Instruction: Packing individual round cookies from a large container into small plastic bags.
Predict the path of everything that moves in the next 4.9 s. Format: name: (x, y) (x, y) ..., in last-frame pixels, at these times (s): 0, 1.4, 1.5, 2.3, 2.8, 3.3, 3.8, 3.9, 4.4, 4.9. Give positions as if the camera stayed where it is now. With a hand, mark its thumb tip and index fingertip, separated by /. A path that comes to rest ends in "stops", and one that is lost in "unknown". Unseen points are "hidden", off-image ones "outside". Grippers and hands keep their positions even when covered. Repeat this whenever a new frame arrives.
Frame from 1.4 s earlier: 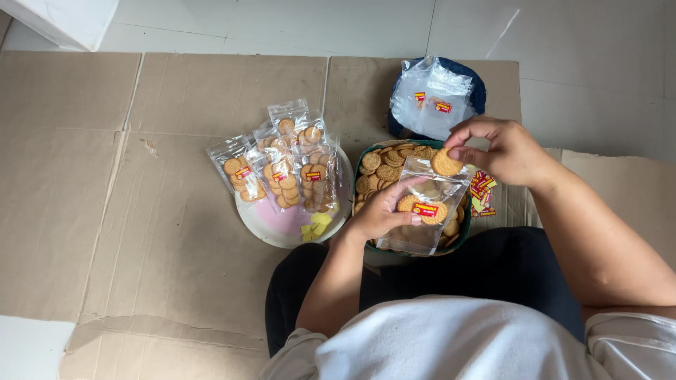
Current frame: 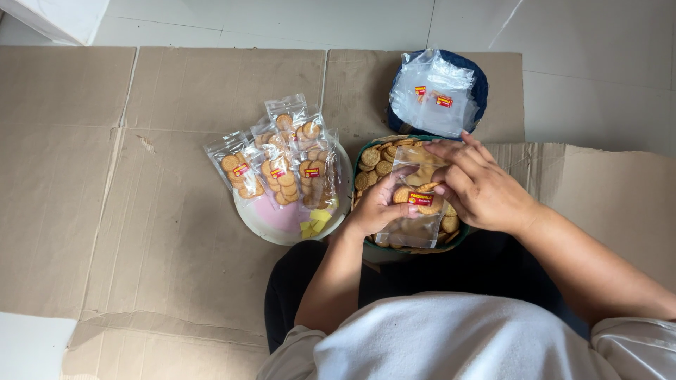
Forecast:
clear zip bag with red label: (417, 197) (423, 209) (424, 210) (425, 209) (417, 193) (405, 184) (407, 187) (407, 188) (415, 196) (416, 197)
round golden cookie: hidden (439, 170) (432, 175) (423, 187) (404, 176) (393, 168) (396, 172) (397, 174) (404, 181) (406, 183)
round golden cookie: hidden hidden hidden hidden hidden hidden hidden (449, 180) (438, 132) (440, 145)
left hand: (419, 208)/(416, 164) (420, 215)/(422, 173) (421, 216)/(423, 177) (424, 217)/(424, 173) (417, 202)/(410, 163) (404, 192)/(393, 158) (407, 198)/(399, 158) (408, 198)/(400, 159) (414, 206)/(411, 166) (414, 210)/(413, 168)
right hand: (433, 187)/(440, 179) (453, 167)/(451, 158) (446, 173)/(443, 168) (435, 171)/(436, 175) (435, 140)/(430, 109) (447, 220)/(451, 198) (445, 206)/(448, 200) (454, 183)/(453, 180) (448, 140)/(455, 125) (452, 150)/(456, 137)

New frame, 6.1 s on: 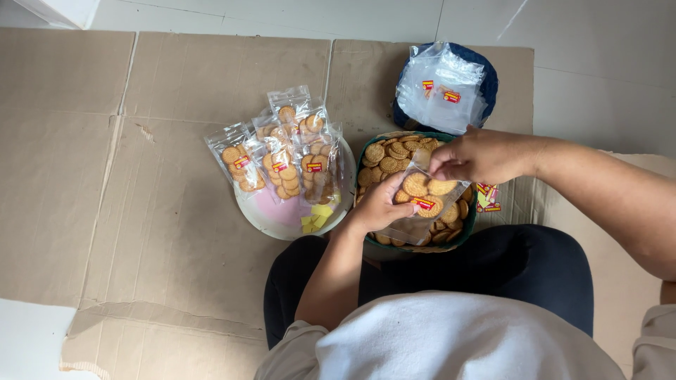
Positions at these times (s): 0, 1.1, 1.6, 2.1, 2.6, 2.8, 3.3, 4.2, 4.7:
clear zip bag with red label: (424, 198) (420, 207) (410, 198) (406, 197) (398, 183) (399, 183) (401, 186) (416, 199) (423, 203)
round golden cookie: (416, 185) (412, 190) (399, 185) (395, 188) (387, 178) (387, 179) (390, 180) (404, 192) hidden
round golden cookie: (441, 184) (435, 195) (422, 190) (418, 190) (409, 177) (411, 178) (413, 180) (428, 197) (436, 200)
round golden cookie: hidden hidden hidden hidden hidden hidden hidden (452, 137) (426, 177)
left hand: (421, 210)/(421, 177) (425, 213)/(423, 183) (415, 205)/(411, 175) (412, 202)/(409, 173) (398, 188)/(392, 146) (401, 189)/(395, 147) (403, 192)/(398, 151) (417, 207)/(422, 162) (424, 213)/(427, 175)
right hand: (439, 179)/(436, 179) (437, 187)/(432, 185) (423, 188)/(411, 177) (419, 178)/(413, 174) (443, 122)/(436, 111) (451, 184)/(449, 177) (446, 214)/(440, 198) (464, 146)/(472, 126) (439, 171)/(438, 166)

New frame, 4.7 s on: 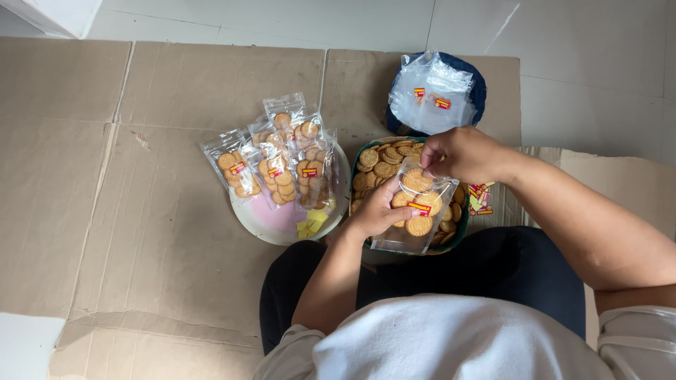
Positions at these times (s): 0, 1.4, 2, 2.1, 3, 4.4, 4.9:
clear zip bag with red label: (415, 207) (378, 169) (379, 180) (379, 181) (386, 193) (385, 181) (393, 178)
round golden cookie: (417, 180) (361, 161) (365, 174) (365, 175) (367, 183) (368, 172) (375, 170)
left hand: (417, 216)/(419, 179) (379, 171)/(364, 152) (391, 190)/(368, 166) (382, 186)/(368, 169) (387, 186)/(384, 175) (396, 198)/(384, 166) (405, 197)/(392, 160)
right hand: (430, 174)/(429, 170) (395, 216)/(400, 188) (397, 201)/(402, 201) (397, 201)/(402, 199) (401, 203)/(401, 198) (427, 176)/(423, 165) (436, 203)/(439, 199)

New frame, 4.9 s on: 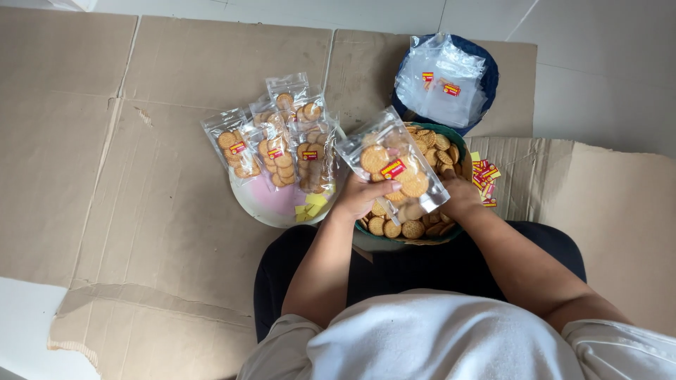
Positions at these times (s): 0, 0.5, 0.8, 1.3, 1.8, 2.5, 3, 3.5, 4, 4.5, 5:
clear zip bag with red label: (392, 168) (416, 184) (419, 191) (420, 193) (421, 195) (421, 194) (418, 195) (416, 196) (418, 197) (390, 170) (378, 155)
round golden cookie: (374, 159) (405, 172) (410, 177) (411, 178) (413, 181) (414, 181) (413, 180) (407, 182) (406, 187) hidden hidden
round golden cookie: hidden (456, 111) (438, 112) (421, 134) (424, 138) (430, 168) (432, 183) (427, 183) (430, 184) hidden hidden
left hand: (403, 188)/(392, 149) (413, 207)/(416, 178) (416, 212)/(423, 184) (420, 215)/(427, 184) (420, 216)/(429, 185) (418, 212)/(420, 190) (416, 210)/(416, 187) (419, 210)/(422, 173) (421, 210)/(424, 170) (393, 176)/(392, 153) (376, 162)/(369, 144)
right hand: (436, 195)/(439, 192) (467, 114)/(469, 94) (449, 116)/(449, 99) (435, 136)/(429, 122) (437, 136)/(430, 125) (435, 160)/(431, 161) (433, 176)/(434, 174) (428, 172)/(421, 170) (429, 168)/(415, 176) (404, 130)/(389, 111) (450, 210)/(447, 194)

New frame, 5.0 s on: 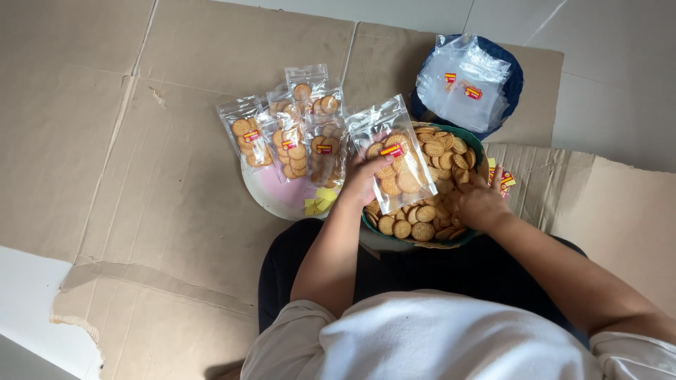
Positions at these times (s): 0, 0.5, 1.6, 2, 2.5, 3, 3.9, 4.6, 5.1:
clear zip bag with red label: (391, 155) (403, 168) (430, 193) (433, 200) (432, 194) (389, 152) (410, 175) (421, 193) (416, 191)
round golden cookie: hidden hidden (450, 155) (436, 176) (423, 174) (371, 140) (398, 158) (416, 176) (418, 173)
left hand: (389, 162)/(382, 143) (408, 182)/(403, 144) (428, 212)/(440, 174) (433, 219)/(441, 186) (433, 203)/(437, 175) (393, 161)/(389, 135) (411, 185)/(415, 156) (423, 204)/(426, 181) (425, 200)/(429, 174)
right hand: (458, 214)/(456, 198) (457, 213)/(457, 199) (456, 152)/(457, 144) (444, 165)/(444, 162) (442, 151)/(434, 159) (441, 165)/(439, 156) (454, 153)/(451, 148) (440, 160)/(439, 161) (439, 172)/(434, 164)

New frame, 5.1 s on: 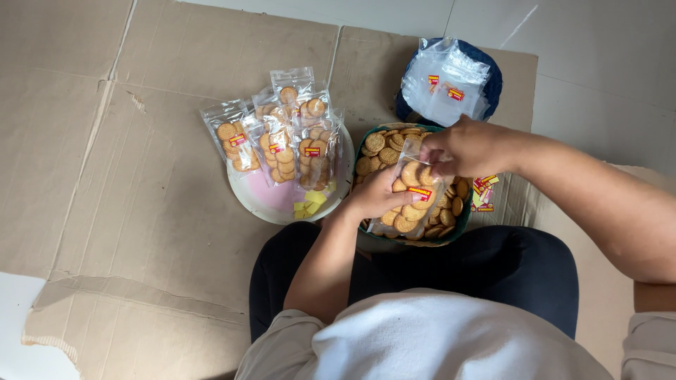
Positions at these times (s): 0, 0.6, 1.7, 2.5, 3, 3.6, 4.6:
clear zip bag with red label: (411, 192) (415, 192) (402, 177) (376, 156) (403, 188) (413, 190) (407, 188)
left hand: (420, 201)/(423, 175) (421, 203)/(422, 175) (407, 179)/(403, 157) (351, 133)/(365, 132) (392, 160)/(392, 159) (403, 157)/(405, 162) (390, 157)/(388, 164)
right hand: (433, 173)/(429, 165) (428, 177)/(426, 172) (410, 161)/(409, 153) (419, 154)/(409, 151) (407, 162)/(407, 161) (419, 158)/(420, 160) (427, 155)/(427, 160)

